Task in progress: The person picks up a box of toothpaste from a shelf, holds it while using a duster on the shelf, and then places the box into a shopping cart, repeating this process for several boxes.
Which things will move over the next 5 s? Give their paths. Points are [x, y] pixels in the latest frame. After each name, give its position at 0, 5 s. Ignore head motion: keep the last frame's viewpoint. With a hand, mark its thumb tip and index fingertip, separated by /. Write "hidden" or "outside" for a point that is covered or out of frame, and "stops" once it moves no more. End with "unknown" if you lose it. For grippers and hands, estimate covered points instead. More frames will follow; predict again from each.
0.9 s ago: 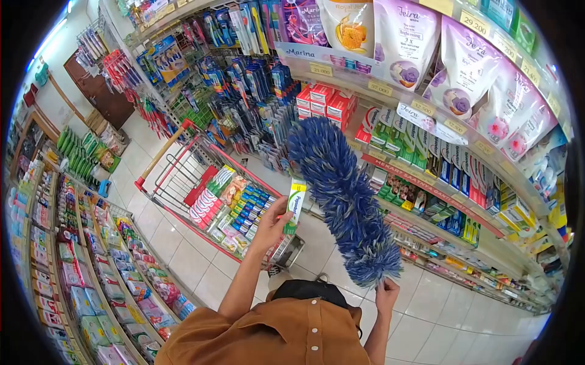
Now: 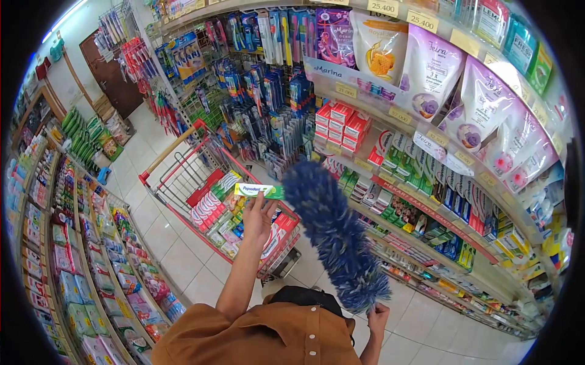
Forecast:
blue fluffy duster: [336, 237] [324, 295]
left hand: [260, 193]/[263, 192] [233, 194]/[231, 191]
right hand: [369, 305]/[369, 311] [309, 333]/[303, 341]

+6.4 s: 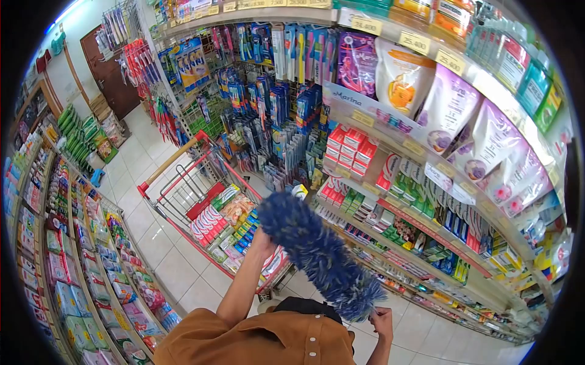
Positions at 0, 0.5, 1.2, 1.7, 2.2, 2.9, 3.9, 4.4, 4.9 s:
blue fluffy duster: [320, 257] [355, 257] [360, 241] [344, 275] [374, 251] [368, 253] [341, 260] [356, 264] [338, 269]
green and white toothpaste box: [296, 194] [308, 240] [305, 237] [309, 213] [328, 241] [335, 256] [275, 223] [288, 230] [297, 269]
left hand: [274, 215]/[283, 215] [303, 232]/[312, 231] [298, 238]/[312, 235] [299, 236]/[304, 227] [322, 237]/[331, 237] [329, 258]/[330, 248] [275, 227]/[284, 224] [278, 228]/[291, 225] [295, 243]/[308, 244]
right hand: [371, 309]/[371, 318] [388, 319]/[384, 326] [386, 311]/[383, 318] [390, 327]/[390, 334] [395, 319]/[396, 324] [388, 322]/[386, 330] [383, 317]/[381, 325] [382, 322]/[379, 329] [386, 319]/[385, 327]

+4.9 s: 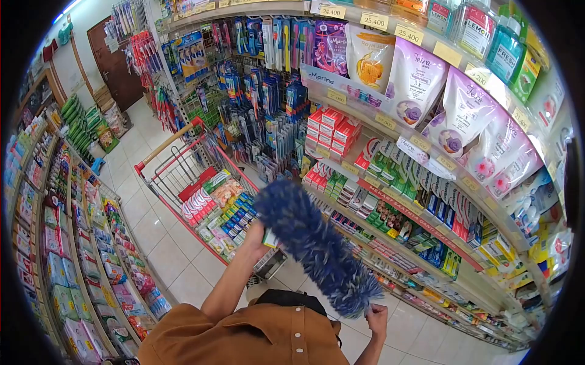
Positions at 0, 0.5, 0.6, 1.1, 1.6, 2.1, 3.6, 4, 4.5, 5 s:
blue fluffy duster: [317, 248] [336, 239] [323, 252] [346, 220] [316, 254] [335, 249] [343, 302] [338, 302] [344, 300] [342, 309]
green and white toothpaste box: [270, 237] [274, 209] [271, 200] [284, 213] [281, 182] [277, 215] hidden hidden hidden hidden
left hand: [269, 210]/[281, 213] [271, 208]/[278, 208] [266, 206]/[273, 204] [277, 210]/[289, 211] [265, 205]/[275, 205] [275, 220]/[279, 218] [331, 170]/[330, 166] [333, 170]/[333, 166] [333, 184]/[335, 177] [332, 185]/[341, 176]
right hand: [366, 305]/[365, 313] [370, 307]/[368, 314] [371, 312]/[371, 316] [364, 297]/[360, 304] [372, 309]/[371, 316] [369, 308]/[365, 314] [332, 340]/[323, 348] [329, 340]/[320, 347] [331, 337]/[322, 343] [331, 344]/[321, 350]

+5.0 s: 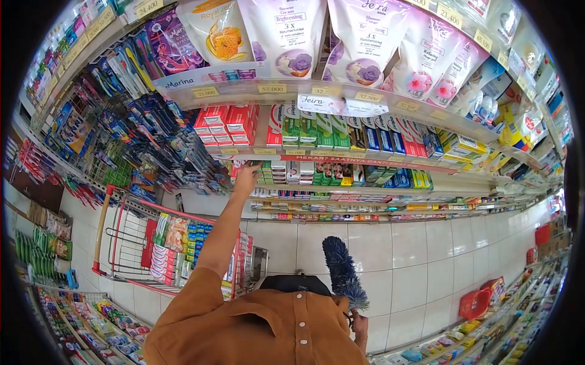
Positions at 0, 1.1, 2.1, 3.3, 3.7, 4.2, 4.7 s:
blue fluffy duster: [344, 274] [316, 288] [304, 314] [286, 266] [272, 276] [292, 247] [288, 246]
green and white toothpaste box: hidden [149, 231] [158, 230] [178, 252] [216, 227] [236, 263] [231, 272]
left hand: [259, 174]/[262, 161] [183, 247]/[178, 243] [168, 245]/[157, 237] [178, 255]/[185, 252] [209, 247]/[215, 241] [220, 264]/[227, 256] [217, 278]/[223, 270]
right hand: [355, 309]/[350, 318] [330, 311]/[333, 320] [307, 348]/[306, 353] [314, 317]/[316, 323] [340, 313]/[341, 318] [358, 291]/[360, 298] [354, 286]/[354, 288]

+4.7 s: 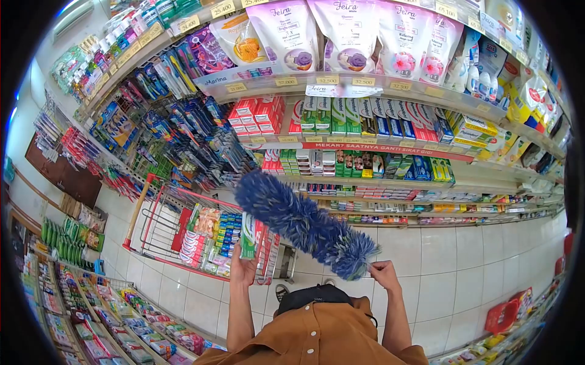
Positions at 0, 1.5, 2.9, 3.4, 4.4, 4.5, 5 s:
blue fluffy duster: [306, 225] [301, 250] [305, 229] [307, 256] [314, 229] [315, 231] [314, 239]
green and white toothpaste box: [248, 234] [240, 248] [242, 241] [232, 221] [256, 236] [251, 241] [229, 231]
left hand: [236, 245]/[243, 240] [234, 239]/[240, 232] [236, 240]/[246, 239] [235, 237]/[241, 233] [263, 245]/[250, 231] [258, 242]/[248, 232] [233, 228]/[239, 227]
right hand: [368, 269]/[368, 273] [371, 277]/[373, 281] [367, 270]/[367, 274] [377, 280]/[379, 284] [377, 266]/[378, 271] [375, 265]/[377, 269] [378, 275]/[381, 284]

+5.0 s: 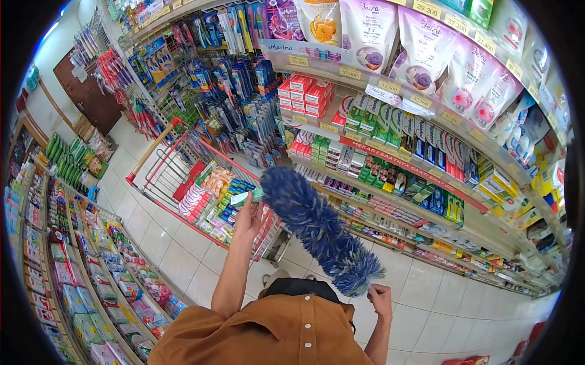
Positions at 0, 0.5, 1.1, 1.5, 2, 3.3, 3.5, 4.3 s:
blue fluffy duster: [321, 231] [338, 231] [336, 237] [339, 247] [342, 276] [342, 286] [342, 287] [344, 282]
green and white toothpaste box: [246, 196] [269, 192] [278, 166] [280, 161] [287, 145] hidden hidden hidden
left hand: [249, 194]/[254, 196] [265, 186]/[270, 188] [283, 174]/[280, 165] [279, 165]/[282, 167] [288, 149]/[287, 146] [321, 137]/[319, 135] stops
right hand: [369, 286]/[368, 295] [368, 286]/[365, 292] [355, 287]/[352, 296] [344, 295]/[338, 305] [330, 317]/[320, 324] [325, 320]/[315, 327] [326, 320]/[316, 327] [330, 316]/[319, 323]

